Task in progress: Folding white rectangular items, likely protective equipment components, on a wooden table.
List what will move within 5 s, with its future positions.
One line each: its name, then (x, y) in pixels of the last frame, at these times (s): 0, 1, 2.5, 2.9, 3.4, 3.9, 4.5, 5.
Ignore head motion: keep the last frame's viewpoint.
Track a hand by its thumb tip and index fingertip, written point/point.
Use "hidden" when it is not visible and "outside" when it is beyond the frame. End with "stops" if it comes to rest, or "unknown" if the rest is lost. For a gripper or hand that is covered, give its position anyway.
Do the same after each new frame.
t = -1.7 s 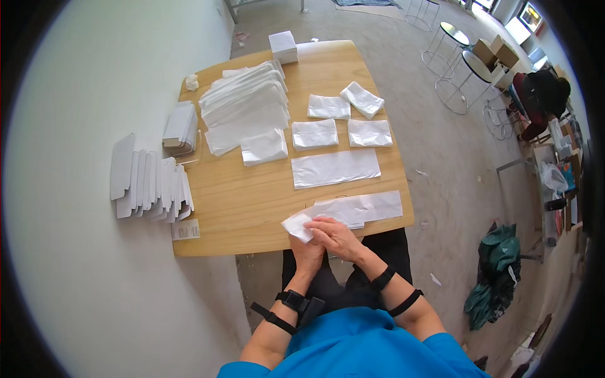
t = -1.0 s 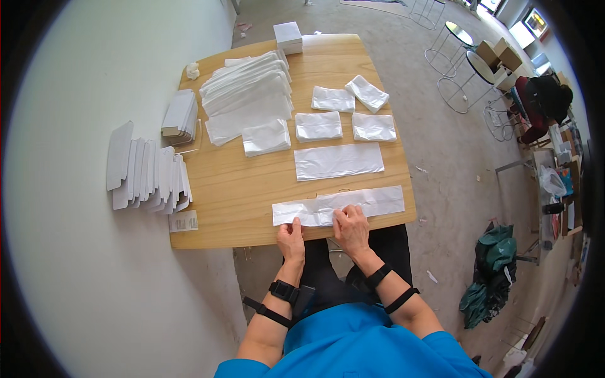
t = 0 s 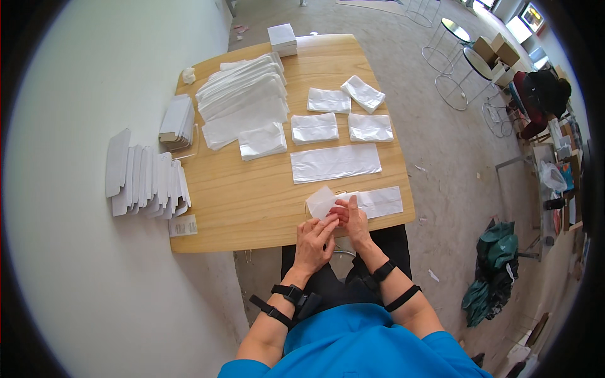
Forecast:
white plastic sheet: (348, 204) (344, 204) (357, 208) (356, 204) (372, 199) stops
white plastic sheet: (336, 163) (336, 163) (336, 163) (336, 163) (336, 163) (336, 162) (324, 166) (311, 228)
left hand: (333, 236)/(337, 223) (307, 232)/(308, 216) (332, 235)/(326, 195) (329, 230)/(324, 187) (299, 214)/(299, 205) (297, 161)/(295, 166) (291, 159)/(296, 164) (258, 228)/(261, 230)
right hand: (348, 198)/(336, 201) (342, 190)/(346, 193) (354, 225)/(353, 189) (355, 225)/(344, 189) (313, 169)/(318, 164) (317, 167)/(320, 166) (355, 173)/(330, 174) (353, 229)/(349, 224)

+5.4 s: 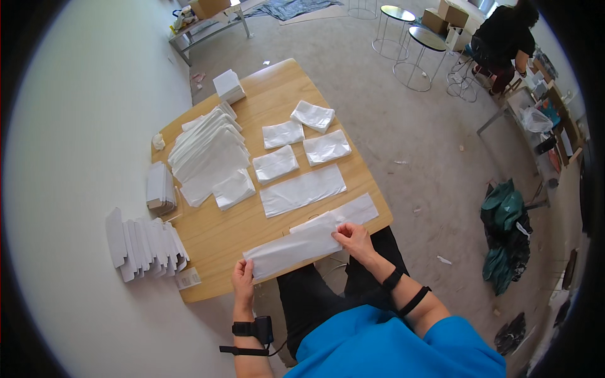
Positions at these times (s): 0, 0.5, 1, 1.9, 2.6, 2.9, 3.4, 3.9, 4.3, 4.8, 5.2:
white plastic sheet: (292, 250) (293, 240) stops
left hand: (249, 261)/(253, 261) (252, 251)/(254, 253) (255, 249)/(255, 252) (257, 251)/(255, 253) (326, 236)/(325, 232) (331, 239)/(328, 233) (328, 239)/(328, 233) (329, 238)/(327, 236) (330, 238)/(327, 234) (326, 234)/(324, 234) (321, 232)/(319, 233)
right hand: (334, 233)/(335, 232) (331, 222)/(338, 218) (332, 223)/(339, 220) (333, 223)/(340, 222) (341, 231)/(347, 229) (335, 233)/(339, 231) (339, 237)/(344, 238) (337, 236)/(341, 237) (335, 235)/(338, 236) (338, 234)/(341, 235) (333, 230)/(339, 217)

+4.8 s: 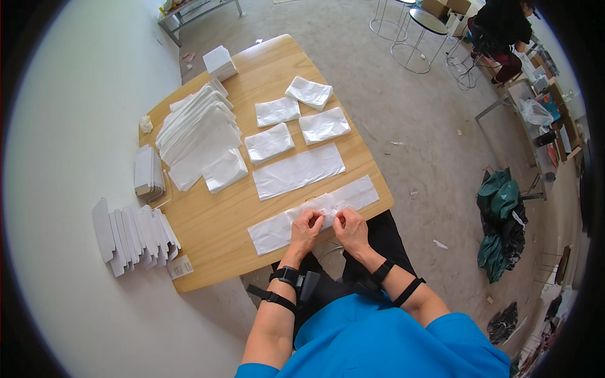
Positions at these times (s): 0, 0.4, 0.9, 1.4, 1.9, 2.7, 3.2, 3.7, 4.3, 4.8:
white plastic sheet: (353, 195) (353, 195) (353, 195) (353, 195) (353, 195) (342, 201) (336, 203) (307, 214) stops
white plastic sheet: (290, 224) (290, 223) (288, 222) (283, 230) (262, 239) stops
left hand: (324, 218)/(322, 218) (319, 215)/(316, 217) (314, 215)/(315, 217) (315, 213)/(316, 216) (219, 255)/(222, 254) (331, 218)/(327, 204) (328, 217)/(318, 194) (296, 218)/(281, 212) (294, 220)/(278, 210) (287, 223)/(269, 213)
right hand: (337, 218)/(340, 218) (331, 213)/(338, 199) (337, 210)/(331, 201) (335, 209)/(332, 193) (333, 208)/(331, 194) (367, 191)/(373, 190) (354, 196)/(361, 184) (313, 224)/(316, 218) (333, 202)/(338, 204) (333, 202)/(338, 204)

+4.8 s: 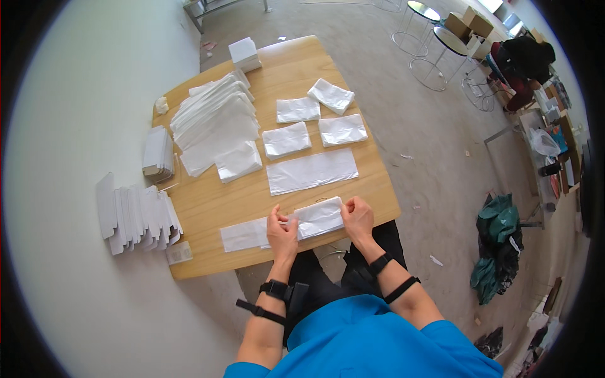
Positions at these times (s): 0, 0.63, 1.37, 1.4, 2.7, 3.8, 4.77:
white plastic sheet: (258, 233) (267, 231) (328, 213) (328, 214) (327, 213) (323, 214) (317, 216)
left hand: (296, 220)/(279, 208) (241, 233)/(240, 236) (307, 242)/(293, 219) (309, 243)/(294, 219) (309, 255)/(301, 235) (278, 234)/(274, 233) (270, 231)/(266, 229)
right hand: (344, 205)/(349, 208) (331, 243)/(333, 239) (368, 194)/(366, 197) (370, 194)/(368, 196) (350, 204)/(351, 194) (318, 213)/(318, 210) (318, 213)/(318, 210)

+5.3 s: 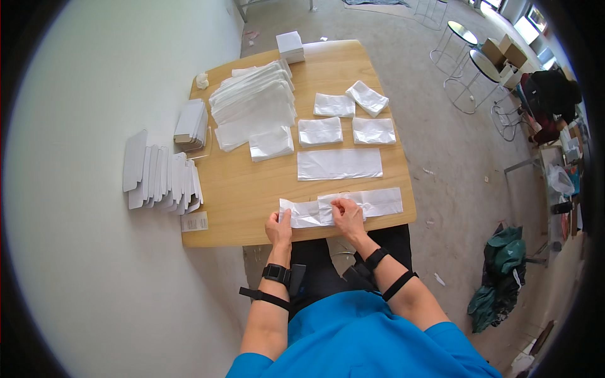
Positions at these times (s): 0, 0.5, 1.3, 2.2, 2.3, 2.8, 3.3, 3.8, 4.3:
white plastic sheet: (336, 208) (338, 207) (349, 205) (355, 208) (353, 207) (361, 204) stops
left hand: (287, 209)/(285, 214) (289, 211)/(287, 216) (320, 211)/(316, 206) (320, 216)/(319, 207) (318, 217)/(318, 208) (328, 208)/(329, 205) (310, 205)/(317, 203) (290, 192)/(291, 189) (306, 174)/(306, 177)
right hand: (334, 209)/(334, 203) (333, 228)/(327, 193) (335, 199)/(331, 204) (349, 204)/(355, 197) (357, 204)/(362, 196) (361, 203)/(359, 199) (334, 183)/(335, 180) (318, 166)/(320, 166) (320, 164)/(322, 164)

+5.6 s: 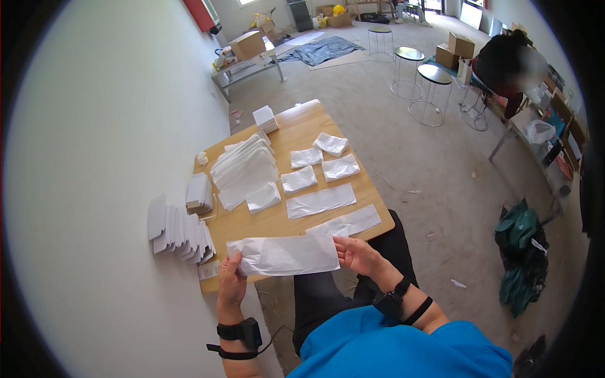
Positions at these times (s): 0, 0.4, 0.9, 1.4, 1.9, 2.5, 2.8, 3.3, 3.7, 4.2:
white plastic sheet: (284, 256) (299, 286) (310, 276) (309, 245) (312, 244) (313, 245) (314, 244) (312, 244) stops
left hand: (236, 252)/(244, 244) (254, 292)/(259, 285) (271, 286)/(276, 284) (275, 253)/(278, 253) (278, 249)/(278, 253) (280, 252)/(279, 255) (307, 234)/(305, 232) (338, 238)/(337, 236) (340, 240)/(339, 239) (333, 238)/(331, 240)
right hand: (343, 235)/(325, 241) (350, 270)/(343, 267) (353, 258)/(352, 258) (344, 230)/(350, 230) (346, 229)/(352, 230) (347, 230)/(352, 231) (348, 230)/(353, 231) (348, 240)/(353, 239) (344, 237)/(347, 234) (345, 239)/(350, 231)

